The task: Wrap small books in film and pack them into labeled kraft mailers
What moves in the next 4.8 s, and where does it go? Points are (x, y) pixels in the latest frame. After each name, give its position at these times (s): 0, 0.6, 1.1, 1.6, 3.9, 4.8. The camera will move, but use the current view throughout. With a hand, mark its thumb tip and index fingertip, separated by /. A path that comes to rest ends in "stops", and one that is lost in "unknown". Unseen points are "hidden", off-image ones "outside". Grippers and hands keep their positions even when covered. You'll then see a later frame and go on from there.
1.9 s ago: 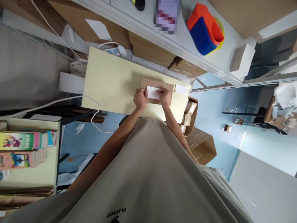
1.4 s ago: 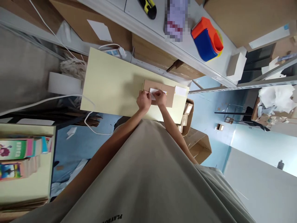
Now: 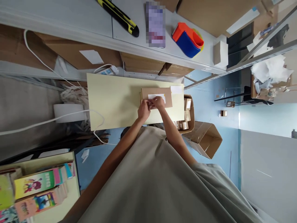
sealed kraft mailer with white label: (156, 97) (157, 99) (186, 110) (193, 112) (185, 126) hidden
left hand: (150, 106)/(150, 104) (138, 105)/(142, 108) (171, 107)/(168, 107) (181, 108)/(178, 105) (180, 133)/(180, 132) (166, 157)/(163, 150)

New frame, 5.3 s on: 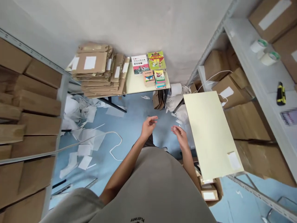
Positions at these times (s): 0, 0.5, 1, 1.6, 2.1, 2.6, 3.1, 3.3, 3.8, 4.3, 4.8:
small green and yellow book: (159, 75) (159, 75) (158, 76) (160, 79) (169, 83) (195, 94) (225, 96) (229, 98) (229, 101) (229, 105) (217, 98)
left hand: (154, 125)/(157, 118) (144, 86)/(147, 80) (153, 84)/(154, 82) (155, 85)/(157, 82) (165, 81)/(168, 78) (190, 90)/(189, 94) (220, 91)/(214, 95) (226, 94)/(219, 98) (227, 100)/(220, 103) (228, 103)/(219, 105) (212, 95)/(206, 99)
right hand: (174, 127)/(172, 126) (158, 85)/(159, 89) (159, 81)/(162, 80) (163, 82)/(164, 82) (174, 81)/(173, 81) (199, 93)/(208, 99) (233, 99)/(229, 103) (236, 101)/(232, 102) (238, 106)/(235, 104) (236, 109)/(232, 110) (225, 101)/(221, 103)

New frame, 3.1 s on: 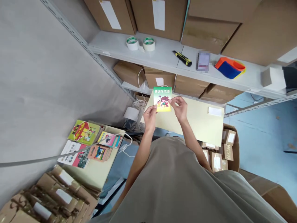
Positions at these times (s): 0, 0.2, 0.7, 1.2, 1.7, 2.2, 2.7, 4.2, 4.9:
small green and yellow book: (162, 99) (166, 96) (169, 97) (172, 101) (160, 111) (154, 112) (157, 104) (148, 111) (148, 106)
left hand: (155, 104)/(157, 107) (162, 102)/(161, 105) (167, 102)/(167, 105) (170, 106)/(168, 109) (155, 117)/(156, 118) (148, 120)/(151, 119) (159, 120)/(157, 112) (140, 117)/(143, 116) (142, 115)/(145, 113)
right hand: (169, 99)/(170, 100) (172, 96)/(171, 97) (177, 96)/(174, 95) (179, 100)/(178, 102) (167, 111)/(167, 111) (162, 118)/(162, 114) (162, 111)/(162, 109) (149, 117)/(150, 116) (152, 114)/(156, 108)

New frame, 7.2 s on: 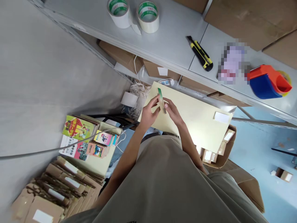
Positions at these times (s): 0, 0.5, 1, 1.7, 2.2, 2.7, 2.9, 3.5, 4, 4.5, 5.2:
small green and yellow book: (161, 101) (159, 101) (160, 98) (162, 93) stops
flattened kraft mailer with two white labels: (39, 209) (39, 209) (39, 209) (39, 209) (41, 221) outside outside outside outside outside hidden
left hand: (160, 106)/(160, 96) (158, 106)/(163, 100) (148, 114)/(149, 109) (59, 188)/(54, 184) (58, 221)/(64, 222) outside outside outside/(33, 222) outside (92, 149)/(92, 150) (135, 107)/(134, 106)

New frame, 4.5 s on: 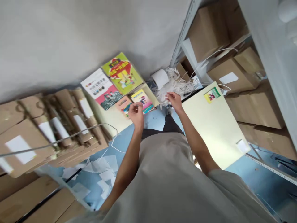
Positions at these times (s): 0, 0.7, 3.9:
sheet of white wrapping film: hidden (173, 86) (175, 75)
left hand: (141, 103)/(141, 105) (173, 91)/(172, 89) (171, 79)/(170, 82)
right hand: (165, 93)/(166, 94) (179, 89)/(179, 88) unknown

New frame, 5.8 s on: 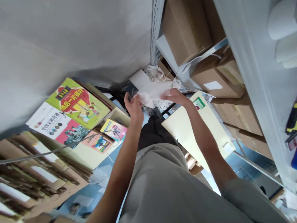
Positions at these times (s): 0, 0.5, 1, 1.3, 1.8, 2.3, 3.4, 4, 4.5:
sheet of white wrapping film: (153, 93) (160, 93) (188, 118) (202, 129) (198, 138) (219, 149) (202, 141) (194, 133) (193, 135)
left hand: (137, 91)/(130, 89) (148, 100)/(139, 94) (165, 113)/(160, 110) (189, 128)/(191, 128) (189, 142)/(193, 139) (204, 146)/(199, 137) (203, 128)/(205, 128) (176, 129)/(176, 128) (172, 126)/(173, 126)
right hand: (159, 97)/(163, 97) (166, 103)/(169, 97) (203, 125)/(210, 121) (212, 133)/(212, 129) unknown

